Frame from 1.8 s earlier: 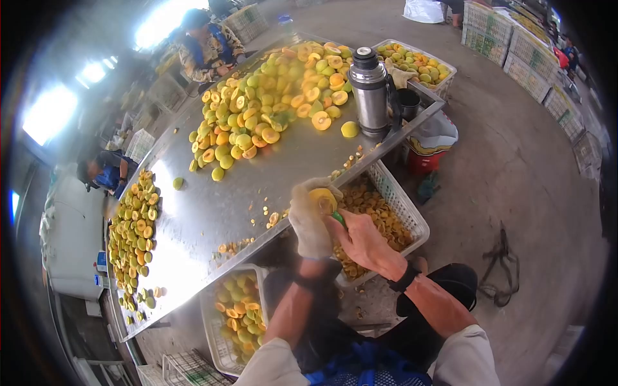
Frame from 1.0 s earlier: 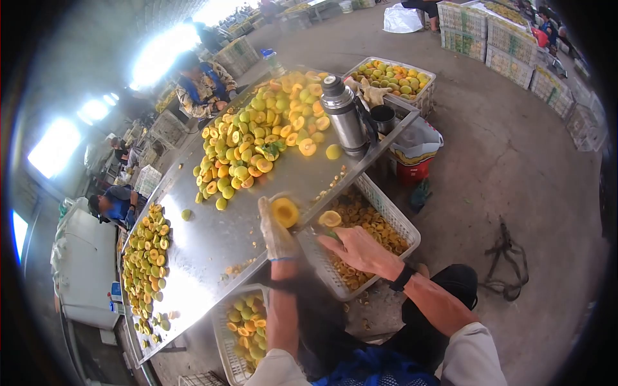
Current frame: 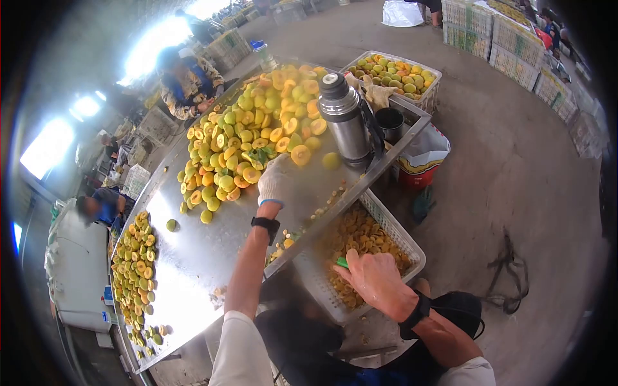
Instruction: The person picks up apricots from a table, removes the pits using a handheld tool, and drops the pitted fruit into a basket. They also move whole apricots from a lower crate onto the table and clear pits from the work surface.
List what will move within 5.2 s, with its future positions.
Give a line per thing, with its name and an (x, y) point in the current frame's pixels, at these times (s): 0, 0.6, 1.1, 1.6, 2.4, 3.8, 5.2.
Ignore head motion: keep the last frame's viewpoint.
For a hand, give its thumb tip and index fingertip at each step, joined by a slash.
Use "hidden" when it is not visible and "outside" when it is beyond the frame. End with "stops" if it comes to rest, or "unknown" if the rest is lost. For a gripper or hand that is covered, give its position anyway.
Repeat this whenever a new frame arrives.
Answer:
green-handled pitting tool: (342, 262) (343, 257) (316, 270) (311, 261) (321, 279) (328, 273) (316, 269)
yellow apricot half: (301, 154) (295, 182) (285, 251) (285, 256) (308, 268) hidden hidden
orange apricot half: (251, 175) (251, 175) (251, 175) (251, 175) (251, 175) (251, 175) (293, 262)
left hand: (291, 166)/(287, 155) (298, 187)/(288, 176) (281, 239)/(294, 228) (258, 240)/(294, 235) (284, 250)/(316, 253) (231, 218)/(229, 215) (281, 263)/(294, 234)
right hand: (335, 268)/(357, 268) (338, 263)/(359, 262) (308, 282)/(327, 279) (304, 271)/(319, 267) (308, 282)/(327, 304) (323, 279)/(343, 277) (311, 278)/(324, 273)

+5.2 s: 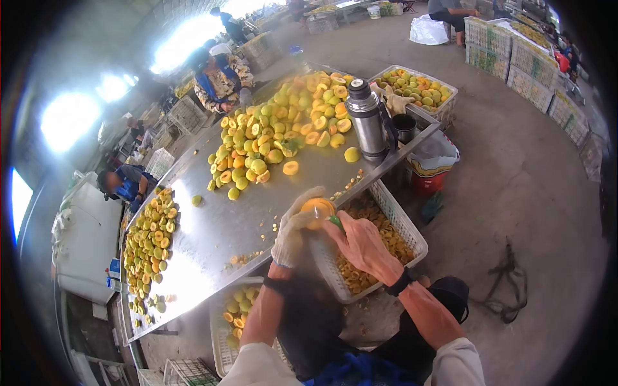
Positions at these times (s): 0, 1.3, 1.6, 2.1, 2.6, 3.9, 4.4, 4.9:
green-handled pitting tool: (334, 220) (332, 234) (332, 231) (334, 228) (336, 222) (335, 225) (341, 244) (335, 232)
orange apricot half: (317, 211) (238, 266) hidden hidden hidden hidden hidden hidden
yellow apricot half: (291, 168) (291, 168) (291, 168) (295, 166) (320, 198) (272, 228) hidden hidden
left hand: (308, 207)/(320, 190) (234, 251)/(235, 256) (240, 236)/(240, 233) (298, 173)/(292, 164) (318, 194)/(329, 191) (247, 211)/(274, 215) (223, 265)/(222, 263) (258, 172)/(256, 178)
right hand: (329, 226)/(340, 225) (323, 234)/(340, 255) (325, 233)/(339, 244) (326, 228)/(336, 239) (329, 226)/(334, 230) (333, 226)/(348, 257) (334, 249)/(353, 253) (329, 236)/(345, 237)

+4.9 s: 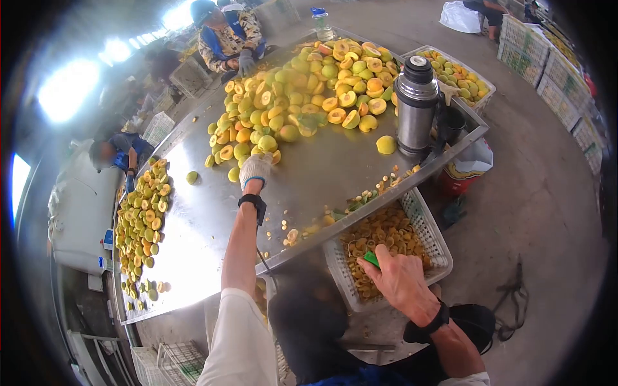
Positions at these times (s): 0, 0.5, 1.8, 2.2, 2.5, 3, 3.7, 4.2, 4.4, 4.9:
green-handled pitting tool: (370, 258) (374, 260) (373, 270) (385, 282) (381, 281) (376, 267) (403, 259) (376, 261) (370, 260) (375, 257)
yellow apricot half: (274, 156) (302, 176) (368, 256) (377, 262) (374, 263) (367, 245) (258, 279) hidden hidden hidden
left hand: (267, 153)/(263, 159) (304, 178)/(303, 169) (345, 231)/(374, 239) (367, 232)/(385, 249) (358, 238)/(385, 248) (342, 214)/(374, 229) (233, 263)/(264, 255) (221, 300)/(220, 295) (231, 229)/(230, 223) (280, 144)/(267, 137)
right hand: (361, 262)/(381, 265) (366, 266)/(386, 269) (360, 276)/(366, 285) (371, 281)/(390, 308) (367, 283)/(386, 308) (361, 268)/(369, 292) (390, 265)/(414, 265) (368, 266)/(388, 265) (364, 266)/(380, 262) (372, 262)/(386, 259)

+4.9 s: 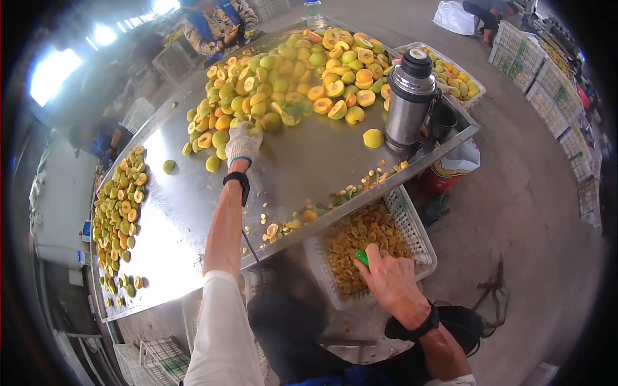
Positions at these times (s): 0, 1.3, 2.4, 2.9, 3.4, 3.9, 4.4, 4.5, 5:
green-handled pitting tool: (361, 257) (364, 256) (368, 288) (384, 262) (373, 262) (374, 264) (376, 264) (374, 258) (362, 263)
yellow-green apricot half: (251, 126) (351, 241) (347, 242) hidden hidden hidden hidden hidden hidden
yellow apricot half: hidden (312, 184) (312, 184) (312, 184) (312, 184) (325, 206) (363, 248) (361, 243) (354, 251)
left hand: (261, 133)/(249, 125) (325, 230)/(356, 218) (328, 214)/(365, 229) (205, 306)/(200, 305) (289, 170)/(284, 158) (338, 205)/(340, 191) (346, 230)/(368, 222) (340, 225)/(364, 218) (319, 239)/(355, 225)
right hand: (359, 263)/(373, 259) (355, 265)/(366, 264) (354, 298)/(358, 301) (377, 268)/(396, 272) (365, 267)/(387, 271) (367, 272)/(382, 272) (367, 270)/(378, 269) (367, 265)/(378, 265) (351, 270)/(355, 260)

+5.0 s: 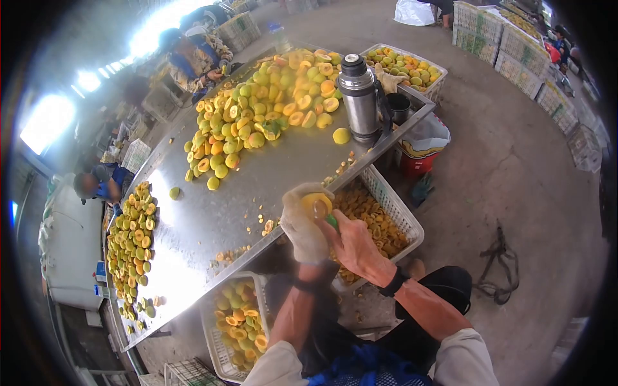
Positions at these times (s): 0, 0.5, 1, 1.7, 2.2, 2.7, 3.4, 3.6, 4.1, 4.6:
green-handled pitting tool: (330, 220) (341, 220) (352, 233) (343, 231) (350, 213) (357, 206) (334, 222) (333, 227) (346, 228) (339, 229)
yellow apricot half: (317, 206) (328, 206) (342, 215) hidden hidden hidden hidden hidden hidden hidden
yellow apricot half: (341, 136) (341, 136) (341, 136) (341, 136) (345, 134) (324, 169) (321, 207) (322, 214) (276, 213) hidden
left hand: (287, 197)/(315, 189) (305, 197)/(330, 192) (321, 191)/(350, 201) (227, 264)/(227, 261) (349, 140)/(345, 126) (313, 159)/(334, 157) (296, 194)/(327, 191) (297, 188)/(334, 206) (247, 198)/(282, 197) (215, 277)/(213, 274)
right hand: (321, 225)/(327, 221) (330, 227)/(325, 218) (341, 230)/(358, 258) (337, 231)/(346, 253) (346, 213)/(349, 231) (354, 210)/(363, 212) (324, 226)/(329, 227) (326, 233)/(349, 257) (341, 233)/(357, 236) (334, 234)/(354, 234)

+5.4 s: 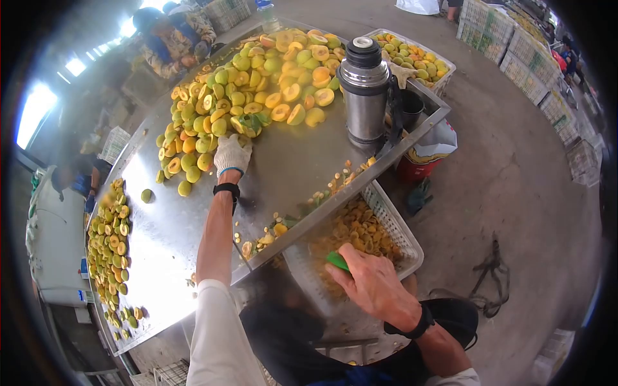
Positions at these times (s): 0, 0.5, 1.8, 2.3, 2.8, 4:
green-handled pitting tool: (335, 260) (325, 276) (346, 289) (336, 287) (350, 270) (352, 225)
yellow-green apricot half: (238, 141) (266, 212) (334, 273) (320, 242) (198, 327) hidden
left hand: (249, 143)/(238, 137) (245, 207)/(272, 190) (308, 261)/(346, 259) (295, 220)/(331, 232) (189, 319)/(200, 319) (237, 109)/(228, 105)
right hand: (331, 269)/(346, 263) (324, 285)/(344, 283) (334, 300)/(350, 309) (328, 300)/(338, 293) (344, 277)/(366, 278) (343, 229)/(353, 211)

